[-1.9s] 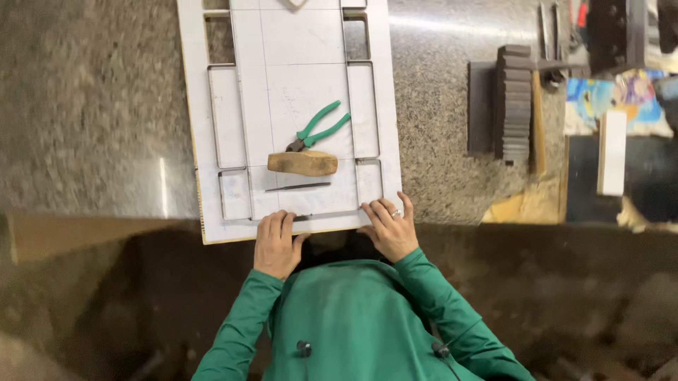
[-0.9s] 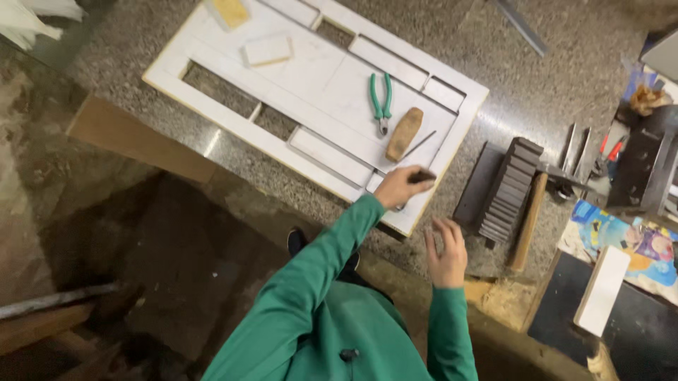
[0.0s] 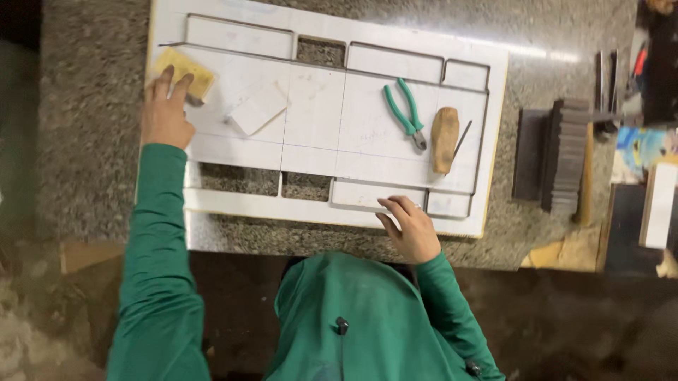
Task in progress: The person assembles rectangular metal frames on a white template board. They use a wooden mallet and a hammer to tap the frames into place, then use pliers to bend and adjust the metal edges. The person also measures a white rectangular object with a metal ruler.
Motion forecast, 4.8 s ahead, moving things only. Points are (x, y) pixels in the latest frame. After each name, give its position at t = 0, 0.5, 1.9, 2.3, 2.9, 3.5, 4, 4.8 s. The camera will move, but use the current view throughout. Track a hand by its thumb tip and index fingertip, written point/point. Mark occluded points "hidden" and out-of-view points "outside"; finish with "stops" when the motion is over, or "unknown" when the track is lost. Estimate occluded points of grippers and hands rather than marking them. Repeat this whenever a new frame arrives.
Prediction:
white template board: (323, 119) (323, 119) (323, 119) (323, 119) (323, 119) (323, 119) (323, 119) (275, 121)
small white block with yellow underside: (184, 74) (190, 78) (310, 151) stops
small white block: (257, 109) (257, 109) (257, 109) (248, 147) (277, 140) (305, 138) (303, 131) (303, 131)
long white rectangular block: (660, 205) (660, 205) hidden (649, 242) (381, 207) (367, 201) (356, 206) (380, 271)
left hand: (180, 115)/(187, 80) (194, 101)/(184, 74) (296, 216)/(282, 197) (268, 194)/(250, 173) (265, 160)/(256, 125) (298, 160)/(295, 123) (296, 231)/(293, 206) (298, 219)/(296, 198)
right hand: (382, 217)/(383, 202) (362, 198)/(365, 184) unknown

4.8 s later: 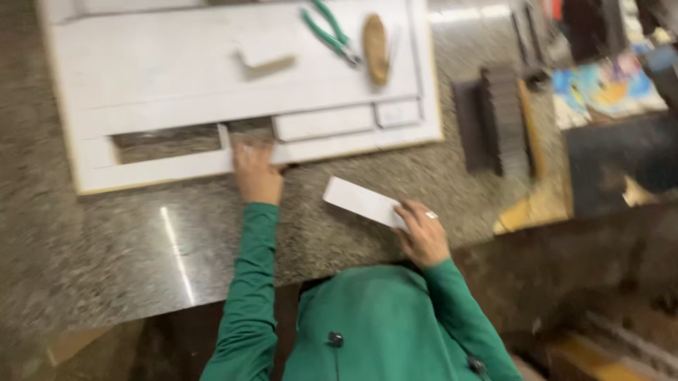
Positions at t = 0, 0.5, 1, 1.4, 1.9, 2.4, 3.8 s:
white template board: (244, 74) (219, 49) stops
long white rectangular block: (366, 202) (418, 252) (502, 260) (550, 239) (573, 204) stops
long flat metal strip: hidden hidden hidden hidden outside outside (581, 238)
left hand: (277, 164)/(272, 141) (378, 257)/(376, 224) (444, 255)/(460, 226) (497, 229)/(520, 200) (556, 169)/(558, 147) (492, 203)/(480, 197) (499, 189)/(479, 180)
right hand: (396, 227)/(397, 204) (512, 189)/(540, 163) (576, 168)/(594, 144) outside outside outside (614, 267)/(614, 250)

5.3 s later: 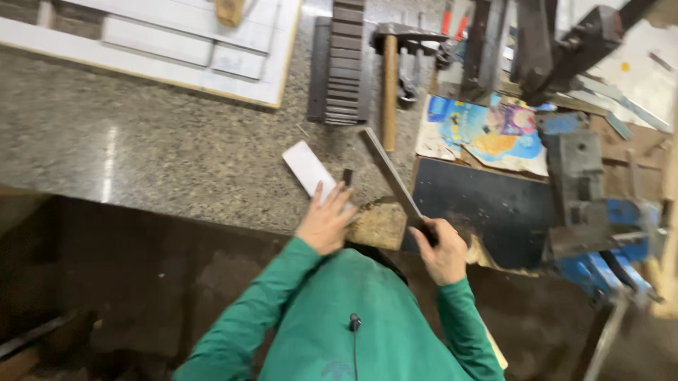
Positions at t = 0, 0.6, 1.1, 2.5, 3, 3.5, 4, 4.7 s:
long flat metal strip: (426, 228) (397, 227) (364, 203) (335, 203) (342, 203) (393, 183) (447, 40) (489, 4)
metal shear lever: (604, 32) (604, 32) (604, 32) (604, 32) (604, 32) (604, 32) (604, 32) outside
left hand: (340, 232)/(353, 208) (326, 226)/(338, 205) (318, 210)/(320, 196) (317, 211)/(319, 197) (321, 208)/(323, 193) (393, 194)/(400, 173) (476, 55)/(482, 40) (498, 16)/(507, 2)
right hand: (411, 228)/(423, 219) (352, 229)/(354, 215) (343, 215)/(344, 184) (355, 212)/(354, 186) (360, 214)/(356, 198) (407, 197)/(407, 175) outside outside

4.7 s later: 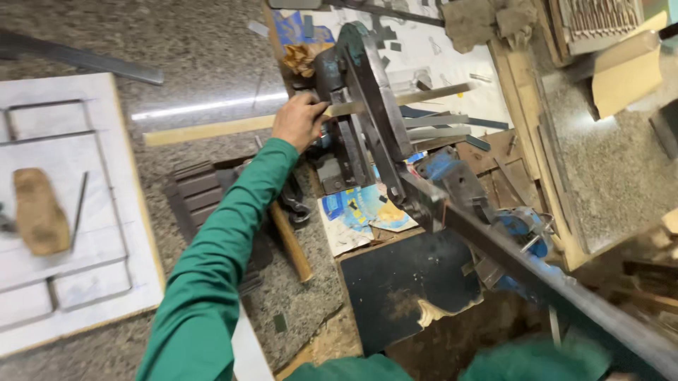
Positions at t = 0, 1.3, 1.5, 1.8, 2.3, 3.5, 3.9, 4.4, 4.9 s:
long white rectangular block: (249, 349) (288, 338) (345, 299) (356, 303) (365, 310) (380, 296) stops
long flat metal strip: (312, 113) outside outside outside outside outside outside (385, 371) (423, 373)
left hand: (325, 121)/(327, 108) outside outside outside outside (394, 372)/(399, 360) (390, 368)/(402, 349) (397, 371)/(408, 348) outside/(437, 361)
right hand: (586, 163)/(631, 136) (284, 378)/(278, 337) (340, 333)/(346, 299) (357, 338)/(369, 305) (394, 357)/(413, 311) (452, 333)/(449, 330) (447, 333)/(432, 327) (449, 335)/(434, 335) (464, 353)/(431, 366)

